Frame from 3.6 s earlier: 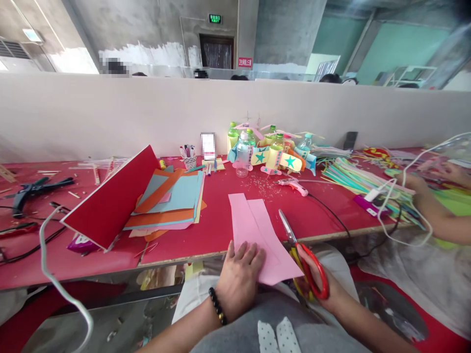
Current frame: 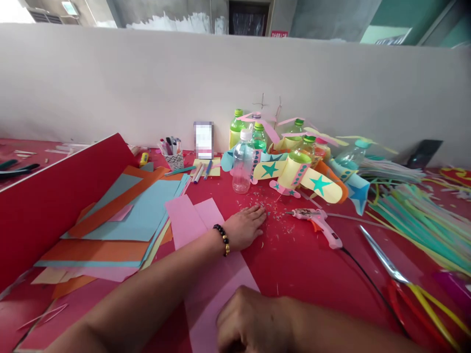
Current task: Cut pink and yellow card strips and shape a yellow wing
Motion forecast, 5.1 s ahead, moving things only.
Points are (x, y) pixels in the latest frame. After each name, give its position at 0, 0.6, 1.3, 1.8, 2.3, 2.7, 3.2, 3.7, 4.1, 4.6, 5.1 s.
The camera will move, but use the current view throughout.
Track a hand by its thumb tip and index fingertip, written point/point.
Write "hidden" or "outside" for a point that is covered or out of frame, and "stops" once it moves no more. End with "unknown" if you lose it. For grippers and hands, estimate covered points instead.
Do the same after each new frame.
left hand: (264, 231)/(269, 215) (263, 223)/(266, 226) (259, 214)/(265, 218) (256, 217)/(263, 222) (259, 217)/(265, 222) (260, 219)/(268, 213) (258, 220)/(265, 215) (257, 219)/(265, 219) (258, 218)/(266, 214) (256, 219)/(264, 224) (264, 223)/(265, 226)
right hand: outside (234, 343)/(247, 335) (231, 348)/(238, 342) (229, 348)/(237, 343) (230, 347)/(234, 341) (229, 346)/(238, 341) (226, 349)/(233, 342) (225, 350)/(231, 342) stops

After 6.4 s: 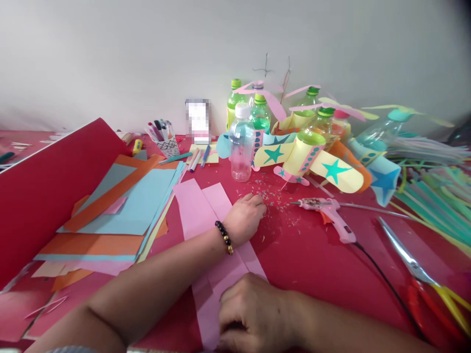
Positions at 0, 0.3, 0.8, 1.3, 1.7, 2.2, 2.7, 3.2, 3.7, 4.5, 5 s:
left hand: (262, 213)/(261, 218) (259, 211)/(261, 216) (266, 214)/(262, 217) (262, 210)/(259, 216) (261, 204)/(259, 208) (266, 211)/(263, 213) (268, 213)/(265, 216) (263, 203)/(264, 207) (275, 244)/(288, 244) (272, 213)/(269, 217) (261, 205)/(268, 209)

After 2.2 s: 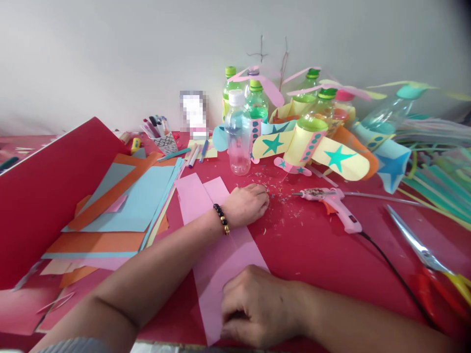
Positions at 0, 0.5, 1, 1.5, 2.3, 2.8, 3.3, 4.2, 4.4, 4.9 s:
left hand: (266, 203)/(264, 206) (268, 205)/(266, 208) (263, 195)/(264, 199) (276, 236)/(289, 236) (273, 205)/(270, 210) (262, 198)/(268, 202) (270, 209)/(270, 212) (274, 218)/(276, 200) (269, 213)/(265, 189) (271, 213)/(269, 191)
right hand: (223, 341)/(228, 334) (223, 341)/(228, 333) (221, 341)/(226, 331) (224, 341)/(227, 332) (221, 340)/(230, 331) (223, 338)/(226, 330) (222, 336)/(229, 329) (224, 351)/(230, 336) (224, 348)/(229, 334) (223, 346)/(228, 334)

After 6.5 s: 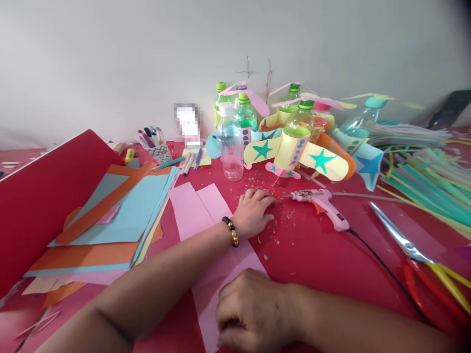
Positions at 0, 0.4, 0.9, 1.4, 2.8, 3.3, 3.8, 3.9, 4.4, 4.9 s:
left hand: (273, 216)/(277, 202) (273, 216)/(276, 204) (273, 216)/(277, 203) (274, 216)/(278, 201) (277, 254)/(273, 237) (247, 215)/(251, 212) (229, 241)/(238, 217) (227, 239)/(236, 217) (215, 218)/(216, 223) (219, 217)/(214, 227)
right hand: (220, 350)/(230, 341) (220, 350)/(228, 339) (219, 349)/(227, 339) (221, 349)/(226, 338) (221, 348)/(230, 341) (233, 260)/(229, 260) (305, 349)/(281, 289) outside/(290, 298) (251, 256)/(245, 218) outside/(334, 300)

